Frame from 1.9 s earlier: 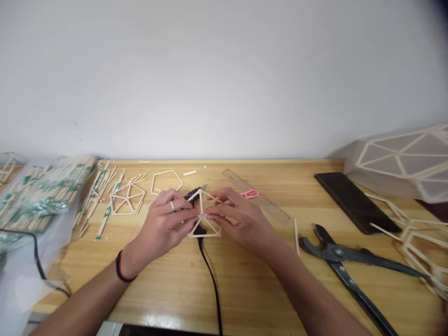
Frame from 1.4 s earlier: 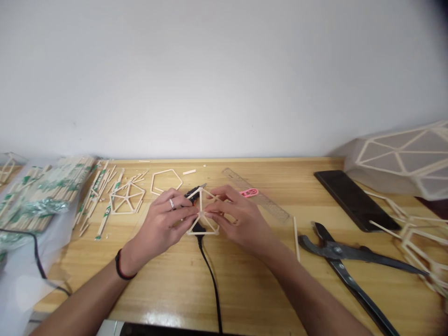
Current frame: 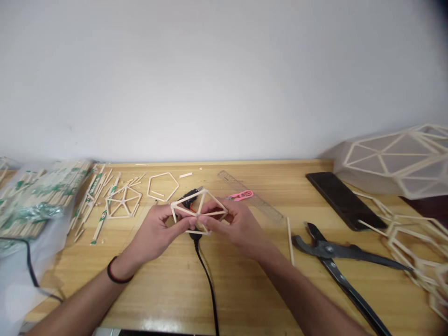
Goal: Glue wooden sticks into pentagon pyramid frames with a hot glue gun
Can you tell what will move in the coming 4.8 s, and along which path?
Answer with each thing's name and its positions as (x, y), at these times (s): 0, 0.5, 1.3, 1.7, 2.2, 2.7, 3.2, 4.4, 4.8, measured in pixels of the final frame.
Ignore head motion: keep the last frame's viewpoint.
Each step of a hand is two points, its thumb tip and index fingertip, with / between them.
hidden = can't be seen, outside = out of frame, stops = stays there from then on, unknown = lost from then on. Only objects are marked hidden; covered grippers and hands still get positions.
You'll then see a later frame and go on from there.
wooden stick pentagon pyramid frame: (198, 214) (197, 215) (202, 214) (207, 212) (208, 213) (206, 214) (205, 217) (191, 209) (191, 211)
left hand: (197, 220)/(198, 226) (198, 219)/(197, 223) (202, 223)/(201, 225) (201, 224)/(199, 229) (203, 226)/(201, 230) (188, 205)/(185, 214) (186, 207)/(176, 222) (172, 195)/(162, 220) (175, 194)/(165, 220)
right hand: (198, 219)/(197, 220) (198, 220)/(197, 220) (198, 220)/(201, 216) (199, 222)/(202, 219) (199, 220)/(203, 222) (200, 221)/(203, 222) (195, 223)/(201, 226) (219, 194)/(208, 203) (218, 198)/(214, 199)

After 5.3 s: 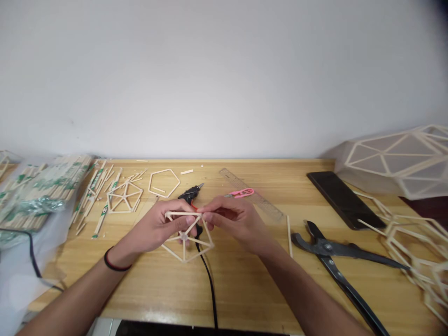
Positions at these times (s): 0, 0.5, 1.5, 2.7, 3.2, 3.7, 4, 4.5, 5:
wooden stick pentagon pyramid frame: (186, 235) (168, 226) (176, 203) (175, 204) stops
black hot glue gun: (191, 203) (191, 207) (231, 201) (230, 205) (226, 208) (221, 211) stops
left hand: (198, 216)/(196, 228) (176, 204)/(183, 208) (179, 190)/(184, 203) (179, 192)/(182, 202) (179, 193)/(182, 203) (183, 196)/(184, 204) stops
right hand: (204, 211)/(200, 216) (189, 225)/(192, 212) (215, 207)/(216, 219) (212, 212)/(221, 229) (209, 213)/(220, 230) (207, 216)/(220, 229) (208, 217)/(217, 229) (208, 213)/(221, 227) (209, 214)/(218, 226)

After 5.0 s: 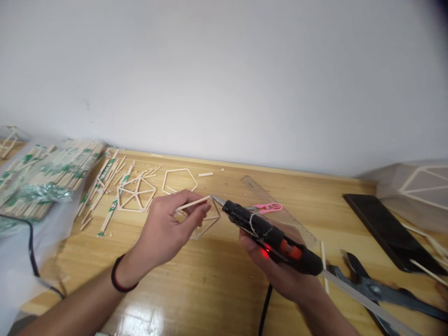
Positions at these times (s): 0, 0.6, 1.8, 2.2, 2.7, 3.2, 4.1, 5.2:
wooden stick pentagon pyramid frame: (197, 216) (198, 215) (197, 213) (196, 211) (198, 214) (198, 213) (198, 216) (199, 227)
black hot glue gun: (269, 236) (268, 234) (250, 245) (246, 246) (246, 245) (250, 245) (265, 234) (273, 236)
right hand: (240, 231)/(251, 249) (241, 231)/(258, 250) (232, 236)/(244, 252) (230, 237)/(242, 254) (231, 237)/(243, 254) (231, 236)/(244, 252) (236, 233)/(252, 254) (239, 238)/(249, 253)

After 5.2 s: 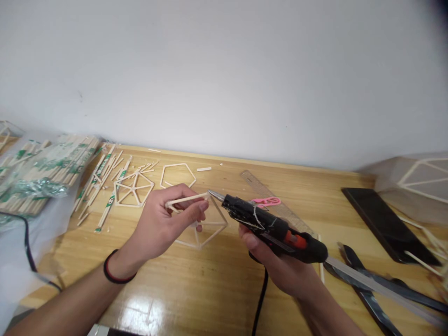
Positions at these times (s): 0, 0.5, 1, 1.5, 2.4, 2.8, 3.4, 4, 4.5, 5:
wooden stick pentagon pyramid frame: (196, 221) (193, 211) (196, 222) stops
black hot glue gun: (271, 230) (257, 238) (249, 243) (272, 232) (277, 233) (275, 235) (269, 237) (275, 238) (277, 238) (281, 235)
right hand: (237, 231)/(246, 246) (232, 231)/(245, 245) (232, 233)/(241, 245) (238, 228)/(250, 244) (240, 232)/(254, 249) (239, 230)/(259, 248) (239, 228)/(255, 244) (243, 232)/(260, 248) (241, 230)/(255, 246) (243, 227)/(263, 250)

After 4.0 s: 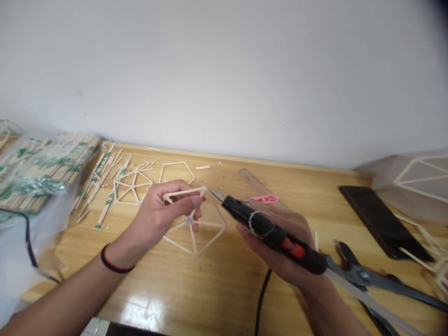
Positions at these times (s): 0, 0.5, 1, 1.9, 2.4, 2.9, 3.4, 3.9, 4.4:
wooden stick pentagon pyramid frame: (193, 220) (193, 224) (194, 221) (192, 202) (192, 201) (195, 204) stops
black hot glue gun: (270, 233) (273, 233) (276, 231) (262, 227) (249, 233) (250, 233) (242, 231) stops
left hand: (204, 198)/(202, 206) (208, 205)/(204, 213) (206, 203)/(201, 212) (197, 196)/(204, 194) (196, 195)/(203, 194) (198, 197)/(206, 194) (197, 195)/(205, 195) stops
right hand: (240, 228)/(256, 243) (237, 226)/(251, 242) (240, 223)/(259, 245) (237, 223)/(247, 237) stops

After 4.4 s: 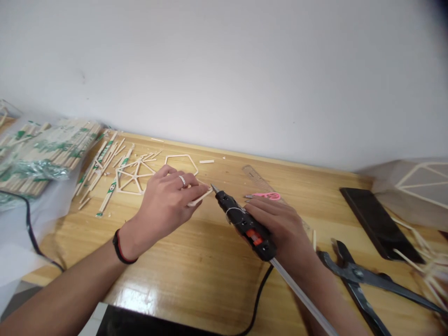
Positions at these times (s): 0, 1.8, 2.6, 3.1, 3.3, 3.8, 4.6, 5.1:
wooden stick pentagon pyramid frame: (199, 198) (200, 211) (192, 187) (218, 207) (221, 212) (236, 224) (219, 204) (217, 214)
black hot glue gun: (244, 224) (273, 230) (284, 222) (281, 194) (274, 199) (281, 197) (278, 199) (280, 203)
left hand: (201, 189)/(208, 190) (217, 197)/(204, 182) (201, 178)/(189, 168) (215, 208)/(223, 213) (216, 214)/(223, 222) (231, 243)/(255, 232) (215, 206)/(229, 208) (225, 215)/(221, 209)
right hand: (239, 217)/(247, 230) (245, 218)/(251, 228) (245, 212)/(267, 236) (255, 191)/(239, 191) (245, 203)/(232, 198) (249, 199)/(240, 194) (233, 204)/(251, 215) (233, 212)/(256, 217)

